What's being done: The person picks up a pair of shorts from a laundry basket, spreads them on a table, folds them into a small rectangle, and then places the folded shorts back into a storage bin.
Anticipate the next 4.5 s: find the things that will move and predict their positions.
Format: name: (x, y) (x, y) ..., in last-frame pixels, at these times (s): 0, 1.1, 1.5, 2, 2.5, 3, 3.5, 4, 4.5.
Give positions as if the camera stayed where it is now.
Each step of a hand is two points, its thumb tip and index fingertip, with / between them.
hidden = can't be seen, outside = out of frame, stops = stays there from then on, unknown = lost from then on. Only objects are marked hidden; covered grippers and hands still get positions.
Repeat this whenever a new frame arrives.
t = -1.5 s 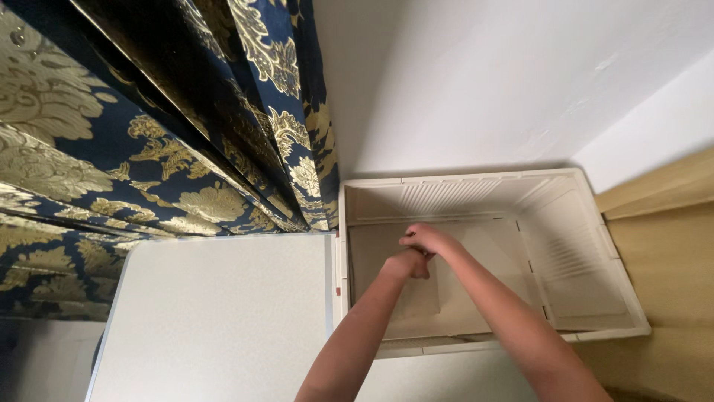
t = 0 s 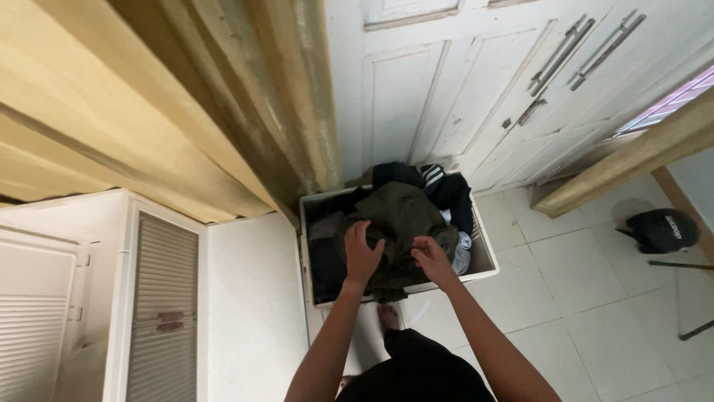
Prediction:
olive green shorts: (398, 229) (414, 276) (357, 316) (253, 393) outside outside outside outside outside
left hand: (383, 240)/(368, 220) (423, 309)/(426, 292) (319, 325)/(307, 297) outside/(243, 365) outside outside outside outside outside
right hand: (414, 251)/(415, 241) (436, 246)/(412, 247) (382, 280)/(366, 266) (267, 379)/(269, 353) outside outside outside outside outside

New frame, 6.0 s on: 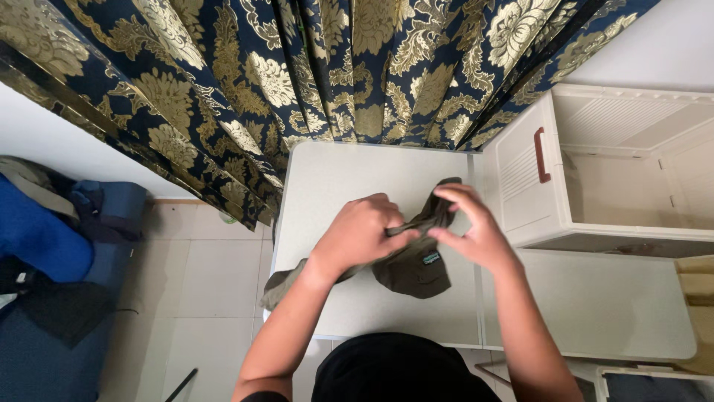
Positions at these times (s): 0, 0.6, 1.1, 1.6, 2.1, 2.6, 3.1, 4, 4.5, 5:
olive green shorts: (404, 257) (409, 263) (421, 261) (428, 260) (369, 223) (380, 216) (396, 227) (402, 213) (399, 268) (402, 248)
left hand: (413, 235)/(385, 235) (417, 229)/(425, 189) (446, 267)/(446, 248) (403, 224)/(408, 212) (354, 184)/(364, 168) (310, 194)/(308, 176) (324, 218)/(304, 211) (320, 211)/(305, 212) (324, 234)/(316, 223) (342, 194)/(338, 181)
right hand: (431, 232)/(437, 194) (465, 222)/(482, 211) (423, 232)/(452, 230) (456, 255)/(463, 257) (442, 235)/(450, 228) (460, 225)/(465, 218) (490, 216)/(511, 207) (495, 226)/(510, 220) (496, 226)/(498, 210) (443, 190)/(448, 184)

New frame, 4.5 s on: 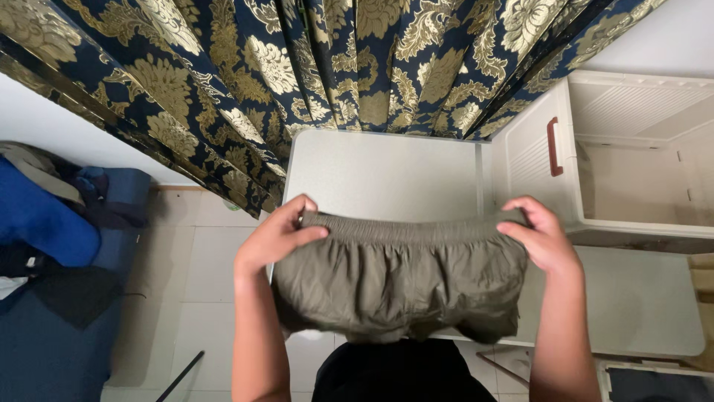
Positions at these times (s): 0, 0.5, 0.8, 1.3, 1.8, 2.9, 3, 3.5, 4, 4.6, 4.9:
olive green shorts: (399, 276) (404, 246) (396, 223) (396, 223) (396, 223) (375, 245) (374, 244) (375, 247) (373, 250) (368, 259) (374, 250)
left hand: (324, 234)/(316, 222) (345, 188)/(341, 175) (375, 203)/(372, 182) (378, 219)/(364, 198) (443, 208)/(451, 192) (418, 221)/(419, 218) (417, 219)/(418, 216) (409, 230)/(415, 223) (418, 218)/(419, 217) (411, 242)/(415, 238) (418, 235)/(419, 231)
right hand: (501, 227)/(504, 212) (448, 186)/(453, 180) (436, 204)/(446, 186) (427, 231)/(441, 209) (432, 225)/(458, 211) (439, 235)/(435, 223) (440, 238)/(434, 223) (442, 246)/(436, 224) (439, 224)/(443, 217) (444, 244)/(445, 239) (454, 232)/(452, 224)

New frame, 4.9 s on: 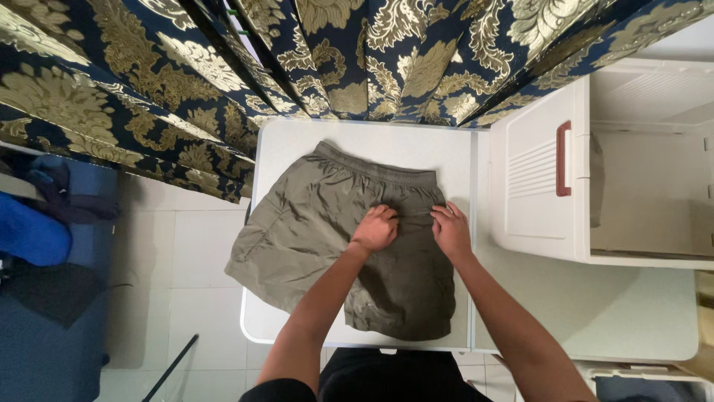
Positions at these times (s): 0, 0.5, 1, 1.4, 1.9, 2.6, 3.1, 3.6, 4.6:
left hand: (394, 226)/(396, 221) (401, 173)/(400, 168) (386, 168)/(389, 157) (341, 168)/(342, 157) (364, 195)/(362, 171) (409, 236)/(409, 205) (365, 256)/(366, 237) (363, 246)/(349, 226) (366, 230)/(364, 213)
right hand: (434, 221)/(432, 212) (399, 238)/(412, 211) (410, 230)/(426, 207) (393, 190)/(403, 171) (385, 189)/(392, 166) (428, 257)/(444, 235) (422, 310)/(422, 315) (416, 258)/(434, 256) (410, 292)/(415, 283)

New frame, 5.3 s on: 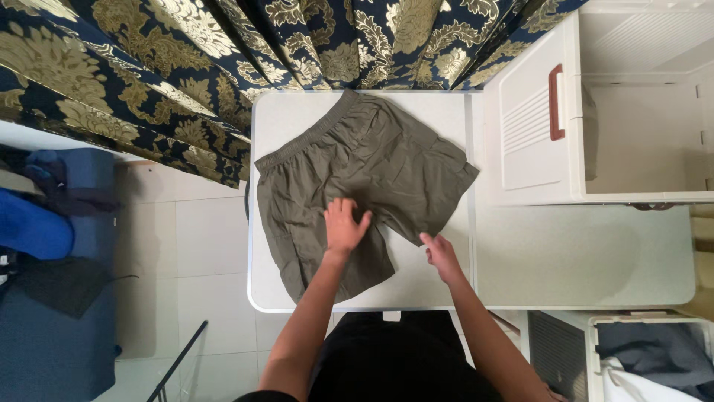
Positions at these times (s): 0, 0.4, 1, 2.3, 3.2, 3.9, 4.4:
left hand: (369, 215)/(355, 207) (359, 259)/(353, 237) (374, 135)/(358, 96) (432, 166)/(424, 132) (286, 266)/(290, 274) (279, 263)/(261, 258) (274, 265)/(271, 261)
right hand: (422, 234)/(426, 243) (426, 240)/(427, 242) (465, 172)/(460, 177) (405, 266)/(410, 267) (320, 204)/(317, 192) (323, 143)/(326, 129) (313, 122)/(323, 117)

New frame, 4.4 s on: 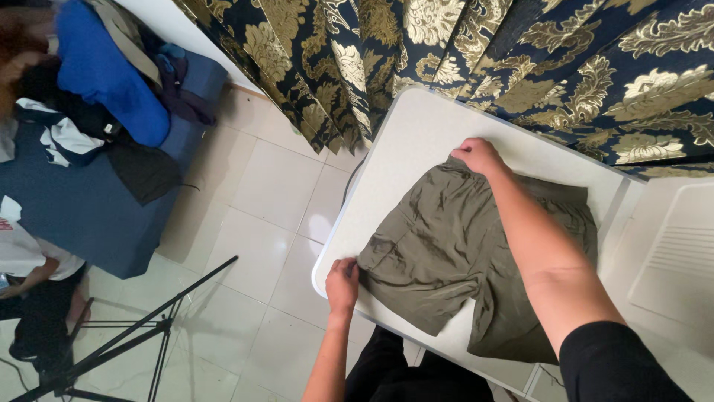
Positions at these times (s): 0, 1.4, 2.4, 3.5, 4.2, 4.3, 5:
left hand: (355, 265)/(354, 260) (436, 309)/(423, 260) (459, 251)/(465, 221) (412, 246)/(409, 218) (452, 346)/(467, 328) (426, 345)/(437, 325) (361, 275)/(366, 269)
right hand: (453, 153)/(462, 153) (446, 208)/(465, 180) (457, 289)/(496, 291) (483, 275)/(504, 257) (527, 267)/(540, 255) (495, 309)/(506, 301) (503, 332)/(505, 322)

